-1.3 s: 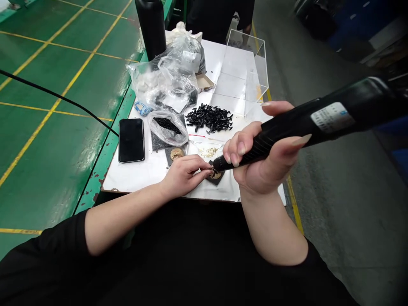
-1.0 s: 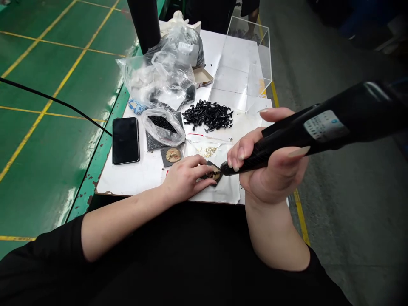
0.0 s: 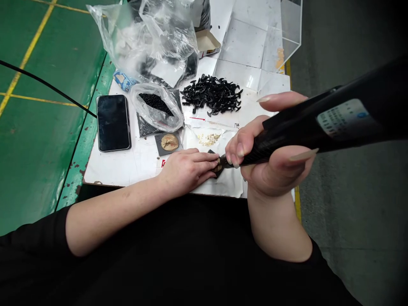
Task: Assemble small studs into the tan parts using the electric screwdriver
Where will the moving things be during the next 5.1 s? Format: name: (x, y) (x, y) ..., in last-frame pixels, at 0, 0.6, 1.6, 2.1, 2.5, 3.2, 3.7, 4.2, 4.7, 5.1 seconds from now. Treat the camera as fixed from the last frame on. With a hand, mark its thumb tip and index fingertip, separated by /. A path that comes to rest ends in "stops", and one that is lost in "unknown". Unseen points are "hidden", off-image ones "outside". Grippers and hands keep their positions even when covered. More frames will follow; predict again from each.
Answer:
black electric screwdriver: (312, 123) (306, 120) (310, 98) outside stops
small black hinged assembly: hidden hidden hidden (213, 166) (212, 148) (244, 36) stops
small dark maroon plastic piece: hidden hidden hidden hidden hidden hidden hidden hidden (249, 166) (218, 168)
left hand: (217, 174)/(218, 167) (217, 174)/(216, 167) (217, 175)/(216, 166) (219, 175)/(218, 156) (205, 158)/(203, 134) (165, 108)/(162, 114) (164, 105)/(159, 110) (163, 98)/(153, 111) (206, 163)/(202, 163) (212, 172)/(208, 169)
right hand: (284, 154)/(264, 112) (257, 156)/(247, 121) (269, 138)/(250, 101) (222, 163)/(221, 167) (237, 143)/(233, 147) (276, 144)/(265, 142) (265, 161)/(259, 157) (256, 176)/(252, 172) (253, 167)/(249, 168) (224, 171)/(217, 170)

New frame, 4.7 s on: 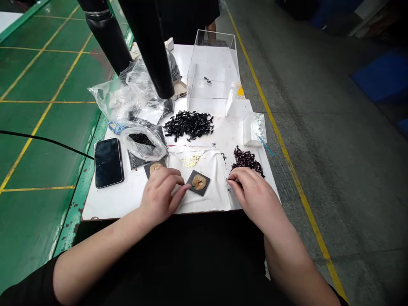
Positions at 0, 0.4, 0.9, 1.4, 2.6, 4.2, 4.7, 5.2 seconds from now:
thin blue applicator stick: (266, 146) (266, 146) (266, 146) (266, 146) (294, 146) (232, 178) (233, 180) (280, 143)
small dark maroon plastic piece: (228, 179) (200, 186) (197, 184) stops
left hand: (187, 184)/(183, 184) (194, 191)/(191, 189) (194, 192)/(194, 190) (196, 194)/(198, 190) stops
right hand: (230, 180)/(228, 182) (205, 188)/(199, 188) (200, 192)/(190, 190) (243, 171)/(244, 160) (307, 149)/(319, 145) (240, 176)/(245, 171) (242, 178)/(248, 173) (294, 153)/(299, 145)

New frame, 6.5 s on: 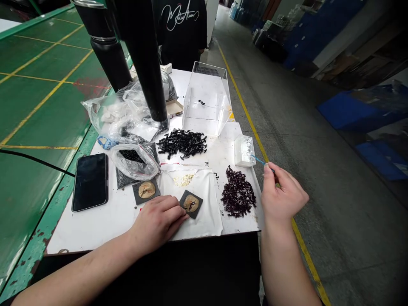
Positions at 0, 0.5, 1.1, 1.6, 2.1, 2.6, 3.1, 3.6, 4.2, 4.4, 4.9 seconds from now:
thin blue applicator stick: (262, 162) (264, 161) (261, 165) (257, 171) stops
small curved black plastic piece: hidden hidden hidden hidden hidden (195, 173) (195, 204) stops
left hand: (186, 213)/(181, 218) (186, 213)/(184, 216) (186, 213)/(185, 215) (188, 215)/(184, 215) (185, 212)/(184, 212) (185, 211)/(185, 210) (187, 210)/(188, 204) stops
right hand: (268, 168)/(268, 163) (274, 168)/(274, 163) (264, 171)/(265, 165) (207, 177)/(204, 174) (185, 158)/(182, 159) (197, 177)/(197, 175) (198, 203)/(197, 206) (198, 201)/(198, 205) (197, 184)/(194, 185) (193, 182)/(193, 185) (193, 182)/(193, 187)

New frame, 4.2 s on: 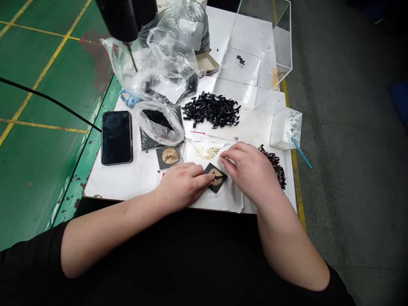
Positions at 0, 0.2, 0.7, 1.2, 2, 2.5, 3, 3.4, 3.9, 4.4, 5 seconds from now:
black electric screwdriver: (118, 19) (118, 19) (118, 19) (118, 19) (118, 19) (118, 19) (118, 19) outside (347, 161) (345, 171) (352, 176)
right hand: (223, 158)/(220, 158) (219, 156)/(217, 159) (218, 156)/(218, 161) (223, 178)/(220, 178) (224, 183)/(219, 182) (228, 175)/(218, 172) unknown

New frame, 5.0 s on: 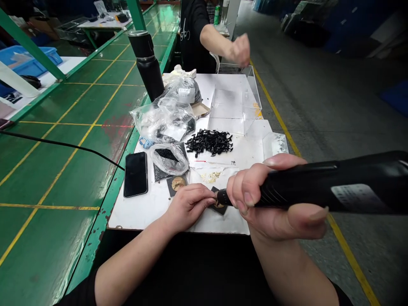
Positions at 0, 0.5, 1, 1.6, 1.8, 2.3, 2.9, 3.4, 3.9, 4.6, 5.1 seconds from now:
black electric screwdriver: (319, 185) (285, 163) (273, 166) (263, 166) (265, 169) (266, 171) (288, 175) (296, 182) (257, 129) (194, 113) (193, 116)
left hand: (215, 200)/(218, 201) (225, 211)/(217, 196) (225, 208)/(220, 199) (225, 214)/(219, 201) (225, 214)/(219, 202) (224, 213)/(218, 202) (196, 157)/(193, 156) (183, 153)/(185, 147) (179, 153)/(183, 147) (180, 154)/(183, 153) (180, 154)/(183, 154)
right hand: (325, 213)/(274, 166) (262, 177)/(249, 155) (248, 180)/(239, 161) (236, 188)/(229, 167) (238, 195)/(228, 170) (234, 192)/(230, 175) (270, 189)/(277, 193) (284, 198)/(287, 193) (253, 136)/(247, 126) (178, 116)/(181, 107) (175, 118)/(179, 109)

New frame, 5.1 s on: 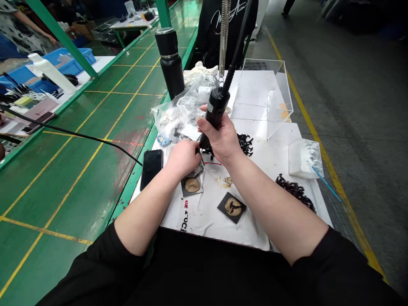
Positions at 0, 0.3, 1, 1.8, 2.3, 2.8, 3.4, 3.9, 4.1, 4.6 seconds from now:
black electric screwdriver: (213, 116) (212, 117) (226, 125) (266, 133) (271, 110) (232, 93) stops
small curved black plastic piece: (237, 207) (237, 207) (237, 207) (237, 207) (237, 207) (237, 207) (236, 211) (269, 158) (266, 89) (266, 89)
left hand: (196, 155)/(198, 155) (196, 155)/(198, 155) (197, 154)/(200, 152) (226, 175)/(224, 174) (222, 168)/(221, 169) (228, 208)/(227, 207) (234, 221)/(236, 205) (192, 170)/(194, 171) (184, 158)/(183, 162) (195, 159)/(201, 150)
right hand: (197, 119)/(200, 109) (196, 120)/(200, 110) (206, 135)/(212, 123) (245, 142)/(249, 128) (246, 140)/(251, 124) (240, 195)/(239, 194) (241, 214)/(238, 218) (281, 162)/(275, 161) (303, 113)/(296, 109) (288, 196)/(284, 192)

